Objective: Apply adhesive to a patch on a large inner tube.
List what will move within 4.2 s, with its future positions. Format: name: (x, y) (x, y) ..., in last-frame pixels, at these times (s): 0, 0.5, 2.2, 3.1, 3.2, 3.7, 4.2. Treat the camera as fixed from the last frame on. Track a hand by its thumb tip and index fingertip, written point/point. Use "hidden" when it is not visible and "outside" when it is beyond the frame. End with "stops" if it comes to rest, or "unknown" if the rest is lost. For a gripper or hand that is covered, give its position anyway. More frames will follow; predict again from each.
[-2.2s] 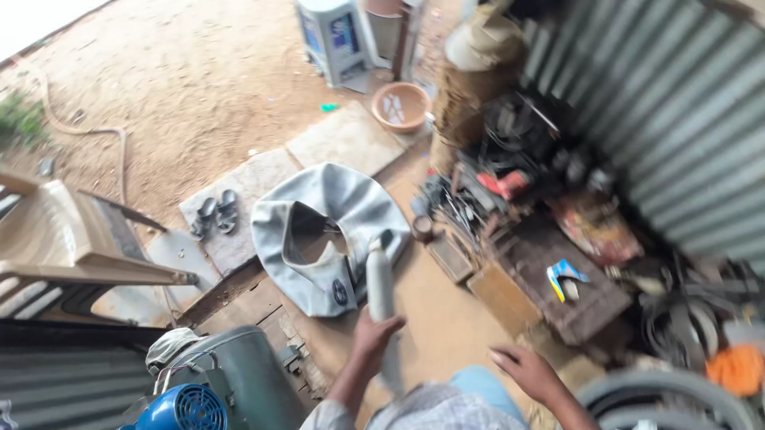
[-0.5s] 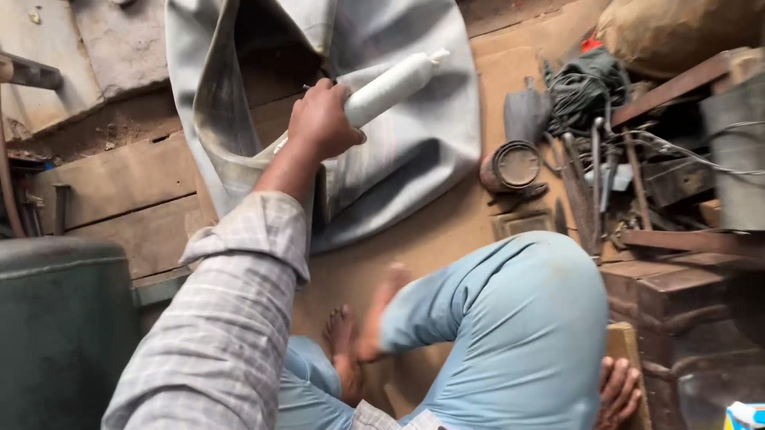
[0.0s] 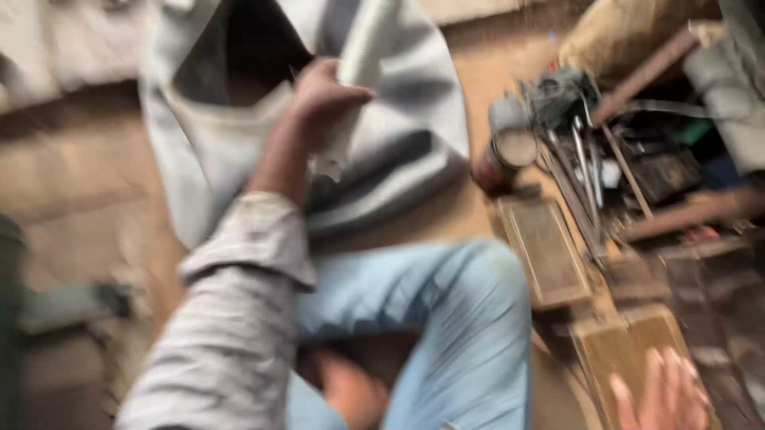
white roll of patch material: (354, 78) hidden (309, 132) (341, 137) (334, 171) (345, 147) (322, 117)
dark grey-green rag: (557, 96) (557, 96) hidden (336, 1) (319, 37) (398, 45) (364, 128)
right hand: (614, 367)/(651, 339) (604, 219)/(606, 205) unknown

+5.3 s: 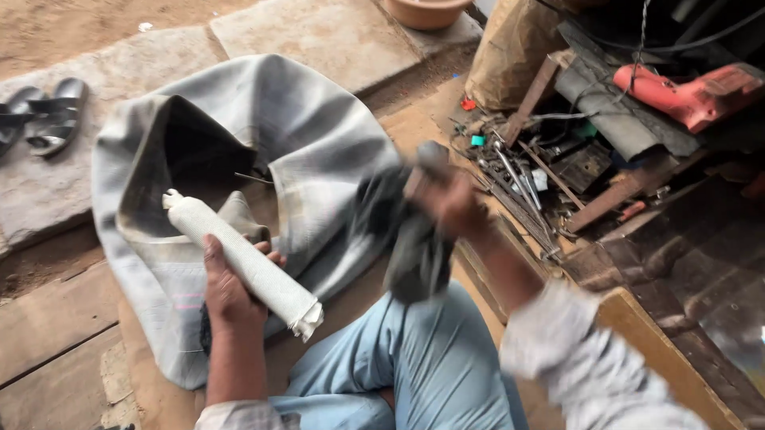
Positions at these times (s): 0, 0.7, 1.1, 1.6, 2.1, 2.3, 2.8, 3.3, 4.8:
white roll of patch material: (243, 260) (293, 325) (316, 315) (305, 320) (304, 324) (299, 314) (314, 317) (322, 294) (326, 296)
dark grey-green rag: (406, 227) (459, 121) stops
large brass-handled scissors: (514, 227) (509, 231) (534, 218) (509, 234) (480, 284) (484, 300) (405, 271) (355, 265) (349, 267)
left hand: (204, 242)/(244, 238) (298, 299)/(302, 303) (305, 296)/(315, 289) (278, 297)/(315, 293) (266, 305)/(306, 290) (266, 303)/(297, 285) (285, 300)/(311, 286) (320, 284)/(311, 260) (304, 271)/(293, 276)
right hand: (411, 189)/(407, 176) (519, 262)/(525, 256) (544, 250)/(549, 241) (529, 243)/(517, 242) (521, 271)/(490, 295) (520, 313)/(494, 327) (403, 313)/(412, 322) (341, 308)/(334, 297) (343, 319)/(334, 296)

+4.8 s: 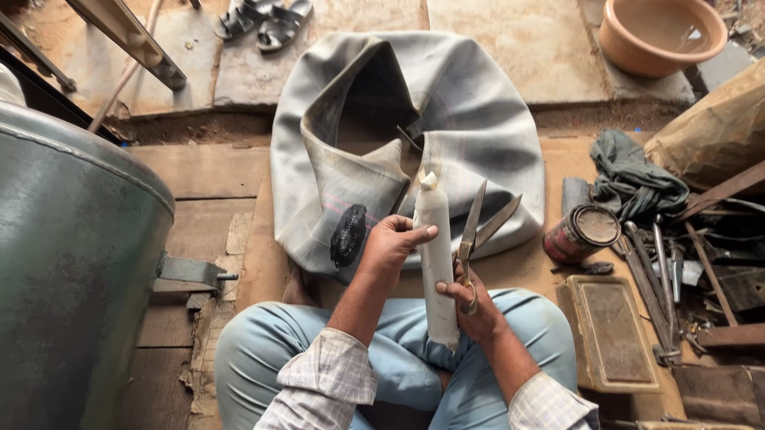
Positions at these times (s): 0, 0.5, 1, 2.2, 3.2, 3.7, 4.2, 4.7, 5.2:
white roll of patch material: (436, 260) (440, 255) (442, 252) (454, 204) (470, 306) (462, 337) (453, 341) (444, 344) (440, 342)
large brass-handled scissors: (466, 248) (472, 249) (473, 248) (496, 213) outside outside outside outside outside
left hand: (433, 228)/(419, 228) (431, 229)/(417, 226) (437, 259)/(431, 265) (457, 228)/(453, 220) (478, 315)/(481, 315) (477, 376)/(474, 364) (470, 396)/(460, 368) (460, 404)/(449, 375) (454, 404)/(444, 372)
right hand: (441, 287)/(437, 266) (444, 275)/(439, 259) (443, 272)/(442, 256) (468, 216)/(465, 217) outside outside outside outside outside

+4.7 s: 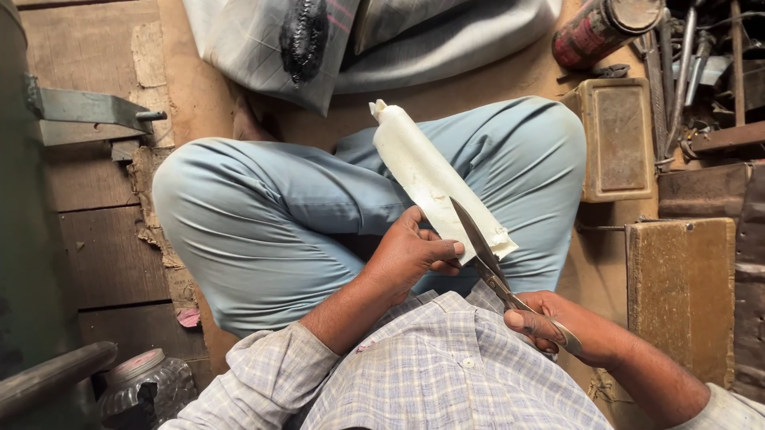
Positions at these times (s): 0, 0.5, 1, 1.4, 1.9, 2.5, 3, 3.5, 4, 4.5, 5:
white roll of patch material: (440, 185) (435, 184) (435, 182) (438, 185) (475, 160) (516, 170) (517, 170) (519, 175) (525, 178) (520, 180) (513, 174)
large brass-handled scissors: (498, 282) (495, 284) (499, 288) (499, 286) (530, 262) (548, 288) (549, 287) (546, 289) (548, 282) (541, 268) (534, 256)
left hand: (460, 245)/(443, 217) (452, 245)/(437, 215) (450, 244)/(438, 220) (448, 230)/(449, 229) (499, 198)/(496, 195) (519, 231)/(515, 235) (518, 232)/(518, 235) (518, 235)/(516, 239) (523, 227)/(520, 234) (512, 208)/(510, 213) (503, 184)/(504, 190)
right hand: (509, 316)/(523, 340) (503, 316)/(511, 339) (504, 324)/(507, 339) (502, 321)/(504, 340) (531, 292)/(540, 311) (551, 324)/(559, 341) (545, 324)/(556, 342) (541, 329)/(553, 348) (537, 318)/(551, 337) (535, 298)/(548, 319) (521, 285)/(545, 308)

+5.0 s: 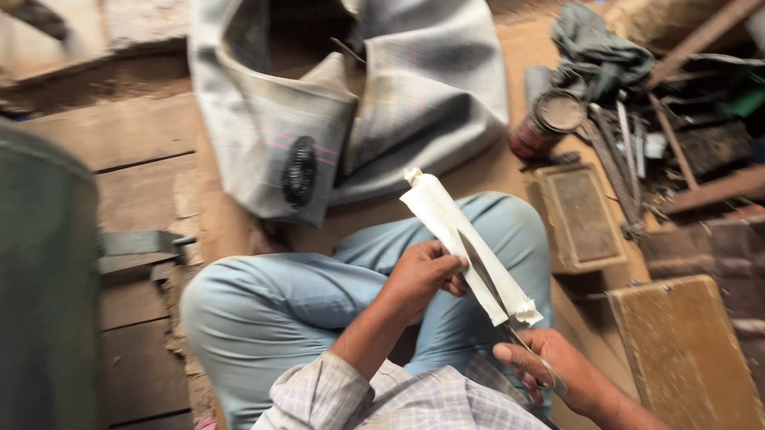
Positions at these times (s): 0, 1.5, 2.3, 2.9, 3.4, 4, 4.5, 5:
white roll of patch material: (469, 248) (324, 145) (373, 165) (374, 168) stops
large brass-handled scissors: (504, 320) (353, 216) (385, 229) (381, 222) (383, 225) (380, 209) stops
left hand: (461, 258)/(464, 263) (326, 175)/(326, 173) (367, 188)/(368, 190) (367, 190)/(369, 192) (366, 186)/(369, 193) (370, 186)/(372, 193) (370, 184)/(371, 192) (371, 166)/(372, 174)
right hand: (496, 350)/(525, 371) (346, 229)/(361, 249) (375, 238)/(386, 262) (379, 228)/(388, 256) (372, 236)/(390, 258) (375, 213)/(384, 243) (370, 220)/(388, 244) (370, 223)/(384, 248)

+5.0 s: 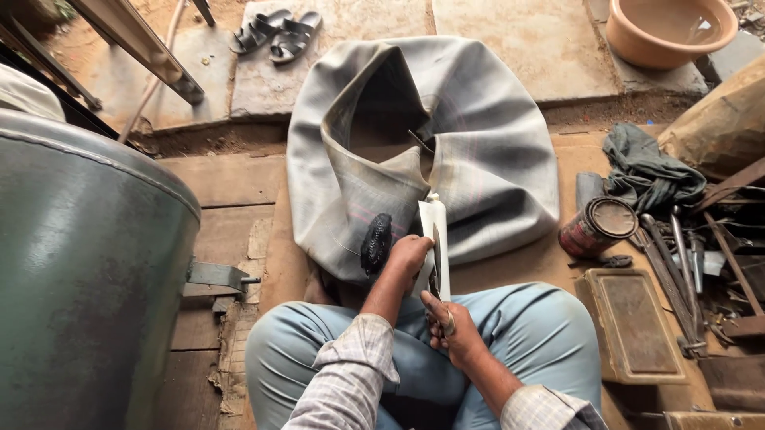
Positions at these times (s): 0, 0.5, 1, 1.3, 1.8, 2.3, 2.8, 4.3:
white roll of patch material: (436, 247) (438, 248) (437, 250) (437, 252) (436, 253) (435, 254) (435, 256) (430, 262)
large brass-handled scissors: (436, 287) (435, 307) (433, 304) (433, 303) (433, 302) (432, 305) (430, 305) (425, 306)
left hand: (432, 242)/(431, 248) (427, 250)/(436, 245) (423, 264)/(433, 252) (421, 266)/(431, 252) (421, 268)/(430, 253) (421, 269)/(429, 262) (420, 269)/(428, 264) (414, 266)/(422, 266)
right hand: (426, 294)/(435, 321) (421, 323)/(426, 339) (423, 317)/(430, 339) (423, 319)/(429, 338) (425, 319)/(433, 339) (425, 321)/(433, 341) (421, 322)/(430, 342) (417, 323)/(428, 344)

